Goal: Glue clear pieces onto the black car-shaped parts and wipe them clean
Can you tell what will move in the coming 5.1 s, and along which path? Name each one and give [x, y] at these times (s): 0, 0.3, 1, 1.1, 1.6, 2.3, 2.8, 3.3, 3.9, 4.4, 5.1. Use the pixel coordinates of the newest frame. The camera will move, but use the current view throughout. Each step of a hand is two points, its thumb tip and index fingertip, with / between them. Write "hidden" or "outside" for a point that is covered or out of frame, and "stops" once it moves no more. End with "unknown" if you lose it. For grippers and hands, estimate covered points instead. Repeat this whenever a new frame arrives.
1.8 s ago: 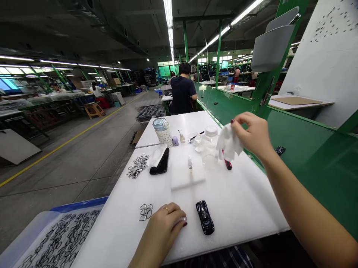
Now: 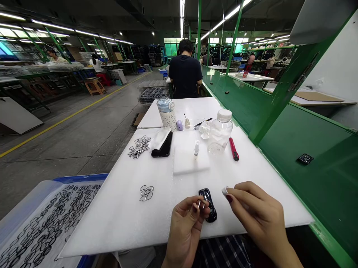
white wiping cloth: [226, 191] [220, 199] [219, 201] [219, 201] [220, 203] [219, 203] [219, 208] [222, 209] [222, 208] [222, 209] [224, 202]
small clear oval piece: [201, 205] [198, 206] [198, 213] [198, 213] [202, 214] [195, 215] [198, 212] [210, 205] hidden hidden hidden
left hand: [200, 206]/[200, 199] [199, 205]/[199, 202] [197, 219]/[194, 207] [198, 218]/[196, 208] [195, 217]/[203, 209] [190, 214]/[198, 213] [197, 214]/[201, 208] [209, 213]/[213, 205] [204, 211]/[207, 195] [203, 210]/[207, 196] [210, 223]/[217, 194]
right hand: [232, 200]/[224, 195] [224, 202]/[218, 203] [224, 204]/[218, 206] [224, 204]/[218, 206] [225, 206]/[220, 209] [225, 207]/[219, 208] [222, 209]/[216, 212] [220, 207]/[215, 210] [219, 206]/[215, 208] [218, 206]/[216, 208] [229, 208]/[224, 203]

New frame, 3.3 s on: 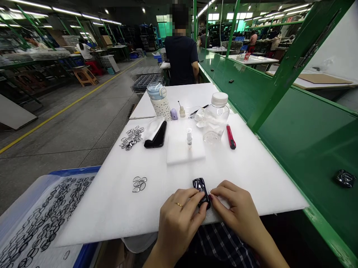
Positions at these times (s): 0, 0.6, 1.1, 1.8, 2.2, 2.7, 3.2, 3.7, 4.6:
white wiping cloth: [215, 197] [214, 196] [214, 196] [214, 191] [205, 189] [209, 185] [248, 178] stops
black car-shaped part: [201, 193] [201, 194] [202, 193] [201, 194] [200, 194] [200, 194] [197, 193] [196, 194] [341, 216]
black car-shaped part: [345, 179] [345, 179] hidden hidden hidden hidden hidden hidden outside
left hand: [201, 202]/[205, 194] [197, 200]/[200, 185] [196, 199]/[200, 185] [203, 211]/[210, 184] [204, 208]/[208, 185] [205, 207]/[206, 184] [199, 200]/[200, 182] [186, 194]/[199, 180] [193, 195]/[195, 183]
right hand: [213, 196]/[208, 199] [212, 195]/[208, 197] [211, 195]/[209, 197] [222, 197]/[216, 193] [215, 195]/[208, 188] [220, 188]/[214, 181] [212, 205]/[203, 197] [203, 200]/[200, 185] outside

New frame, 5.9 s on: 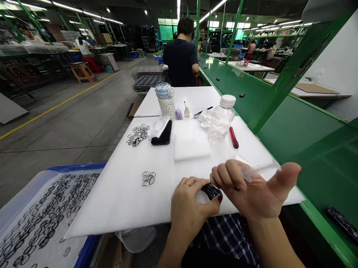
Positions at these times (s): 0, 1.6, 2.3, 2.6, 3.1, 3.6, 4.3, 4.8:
white wiping cloth: [255, 162] [255, 162] [255, 162] [244, 171] [259, 177] [246, 194] [219, 230] [223, 216]
black car-shaped part: [211, 191] [213, 190] [212, 192] [207, 186] stops
glue syringe: [242, 175] [247, 176] [202, 132] stops
small clear oval piece: hidden hidden hidden hidden [146, 183] [152, 186] [212, 198] [203, 194]
left hand: [215, 198]/[214, 186] [213, 195]/[214, 185] [209, 202]/[209, 179] [208, 201]/[210, 178] [144, 183]/[143, 182] [154, 188]/[152, 187] [212, 201]/[216, 193] [201, 192]/[205, 189]
right hand: [281, 161]/[242, 187] [273, 164]/[243, 194] [228, 126]/[222, 128] [243, 153]/[245, 160] [260, 154]/[259, 163] unknown

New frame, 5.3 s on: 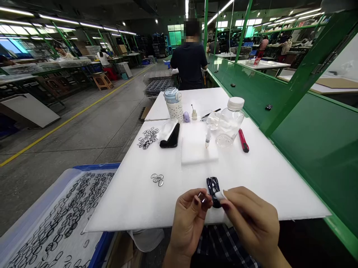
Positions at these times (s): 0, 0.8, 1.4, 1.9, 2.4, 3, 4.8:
white wiping cloth: [222, 197] [228, 217] [233, 224] [245, 213] [232, 191] [229, 190] [265, 170]
small clear oval piece: [202, 197] [210, 200] [202, 199] [207, 195] [214, 189] hidden hidden
left hand: [201, 197]/[203, 192] [213, 202]/[215, 196] [202, 199]/[206, 196] [213, 197]/[212, 191] [216, 198]/[218, 187] [210, 196]/[215, 182] unknown
right hand: [224, 203]/[219, 200] [213, 197]/[208, 204] [219, 198]/[220, 212] [231, 188]/[227, 192] [226, 192]/[222, 191] [224, 191]/[223, 194] [216, 199]/[217, 172]

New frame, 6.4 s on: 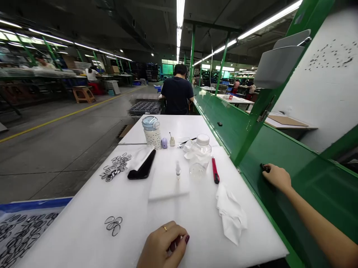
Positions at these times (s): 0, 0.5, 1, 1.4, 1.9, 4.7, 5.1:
black car-shaped part: [265, 168] [267, 193] [171, 255] [177, 255] [177, 246] [180, 240] [180, 240]
glue syringe: [178, 169] [178, 169] [178, 169] [184, 179] [210, 223] [179, 173] [179, 173]
left hand: [186, 236]/[188, 249] [185, 241]/[191, 241] [176, 266]/[174, 237] [184, 266]/[186, 231] [183, 249]/[187, 233] outside [124, 226]/[119, 233]
right hand: [265, 172]/[266, 168] [270, 195]/[270, 181] [179, 194]/[181, 179] [174, 187]/[172, 193] [231, 208]/[209, 244] [235, 184]/[235, 185] [228, 185]/[231, 197]

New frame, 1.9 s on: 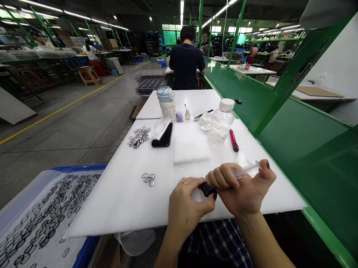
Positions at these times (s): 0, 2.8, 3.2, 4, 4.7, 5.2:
white wiping cloth: [245, 160] [252, 174] [248, 175] [249, 173] [273, 161] [223, 199]
glue syringe: [242, 171] [201, 136] stops
small clear oval piece: hidden hidden [153, 180] [155, 185] [185, 191] [193, 195]
left hand: [208, 196]/[211, 185] [195, 235]/[192, 229] [155, 180]/[151, 185] [160, 181]/[158, 179] [182, 187]/[185, 184] [191, 190]/[195, 189]
right hand: [265, 157]/[240, 187] [255, 149]/[253, 151] [247, 151]/[249, 161] [256, 148]/[256, 158] [297, 149]/[294, 155] [218, 194]/[220, 197]

